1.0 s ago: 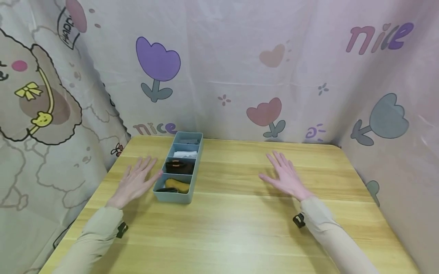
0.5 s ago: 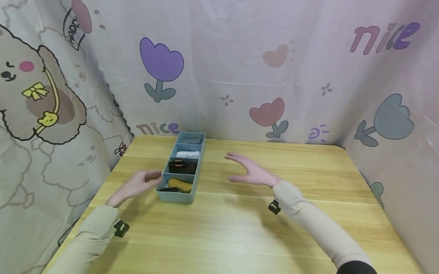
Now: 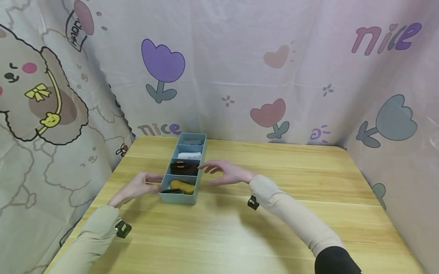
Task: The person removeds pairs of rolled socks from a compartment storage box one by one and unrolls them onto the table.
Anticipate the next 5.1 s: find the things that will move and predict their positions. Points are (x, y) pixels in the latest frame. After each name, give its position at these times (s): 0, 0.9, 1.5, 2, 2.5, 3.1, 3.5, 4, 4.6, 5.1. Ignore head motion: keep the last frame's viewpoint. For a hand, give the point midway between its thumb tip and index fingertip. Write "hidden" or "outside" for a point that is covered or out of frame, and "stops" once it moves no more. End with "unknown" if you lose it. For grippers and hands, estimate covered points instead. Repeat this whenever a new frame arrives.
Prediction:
mustard yellow sock with striped cuff: (182, 186) (178, 188) (176, 189) (177, 185) (186, 182) (216, 180) (226, 185) (228, 188) stops
left hand: (157, 184) (158, 185) (158, 185) (158, 185) (157, 185) (193, 174) (217, 180) (221, 199) (225, 200) (227, 195)
right hand: (198, 177) (174, 194) (172, 192) (173, 192) (182, 174) (210, 173) (225, 173) (226, 179) stops

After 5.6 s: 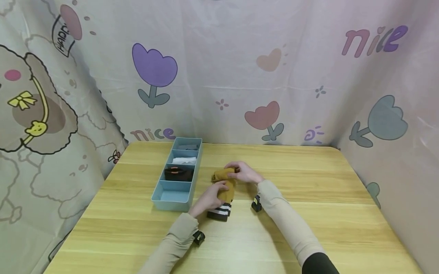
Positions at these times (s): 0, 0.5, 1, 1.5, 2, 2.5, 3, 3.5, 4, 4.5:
mustard yellow sock with striped cuff: (226, 190) (226, 190) (225, 187) (228, 185) (231, 185) (233, 186) (235, 186) (235, 186) (235, 187) (235, 183)
left hand: (221, 198) (221, 196) (220, 196) (222, 198) (223, 204) (223, 206) (224, 209) (224, 210) (222, 209) (222, 197)
right hand: (221, 173) (220, 171) (220, 167) (220, 166) (224, 167) (226, 166) (232, 158) (227, 165) (233, 166) (243, 167)

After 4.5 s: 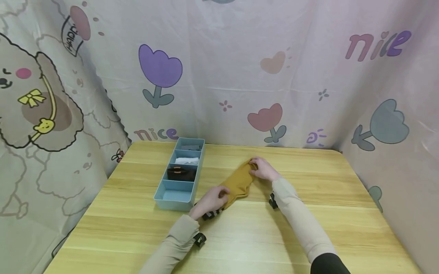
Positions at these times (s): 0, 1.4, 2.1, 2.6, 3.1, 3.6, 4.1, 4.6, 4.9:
mustard yellow sock with striped cuff: (237, 183) (241, 176) (241, 175) (239, 175) (237, 176) (235, 176) (234, 176) stops
left hand: (225, 198) (226, 175) (228, 173) (224, 172) (224, 166) (221, 165) (218, 164) (216, 163) (215, 161)
right hand: (245, 169) (258, 179) (258, 184) (255, 183) (249, 183) (246, 188) (246, 184) (244, 183) (243, 187)

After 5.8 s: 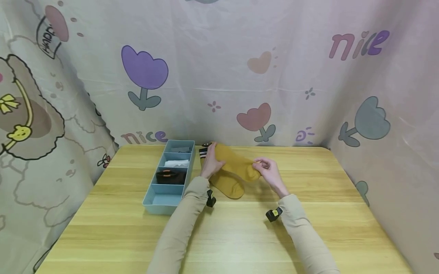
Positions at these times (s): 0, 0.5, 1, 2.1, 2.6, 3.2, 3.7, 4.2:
mustard yellow sock with striped cuff: (235, 162) (238, 167) (238, 167) (240, 171) (238, 172) stops
mustard yellow sock with striped cuff: (224, 184) (224, 184) (224, 184) (220, 186) (221, 185) (206, 168) stops
left hand: (217, 152) (220, 161) (227, 164) (225, 161) (224, 164) (227, 160) (226, 164) (223, 163)
right hand: (249, 165) (258, 172) (246, 179) (247, 188) (245, 188) stops

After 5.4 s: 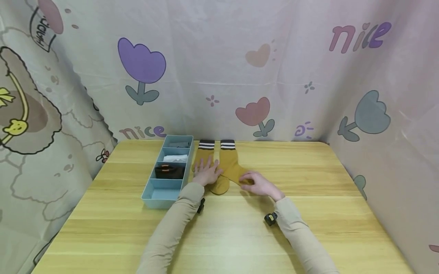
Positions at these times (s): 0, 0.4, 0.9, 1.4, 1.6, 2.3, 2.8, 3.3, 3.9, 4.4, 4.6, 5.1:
left hand: (215, 165) (212, 168) (219, 168) (219, 166) (218, 166) (218, 165) (215, 163) (209, 162) (159, 163) (143, 173) (143, 177) (145, 181)
right hand: (236, 185) (236, 182) (236, 183) (239, 187) (240, 187) (240, 181) (237, 179) (230, 175) (206, 172) (180, 170) (170, 170) (157, 172)

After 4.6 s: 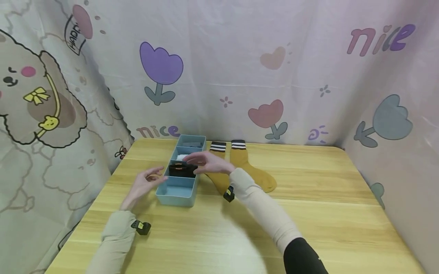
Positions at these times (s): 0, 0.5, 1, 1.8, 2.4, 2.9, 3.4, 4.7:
rolled dark brown socks: (182, 170) (181, 170) (181, 171) (178, 171) (180, 170) (184, 167) (210, 176) (279, 200)
left hand: (158, 174) (159, 177) (160, 178) (159, 178) (160, 177) (160, 178) (160, 176) (262, 204)
right hand: (183, 168) (171, 170) (170, 173) (170, 175) (170, 174) (173, 167) (201, 176) (272, 199)

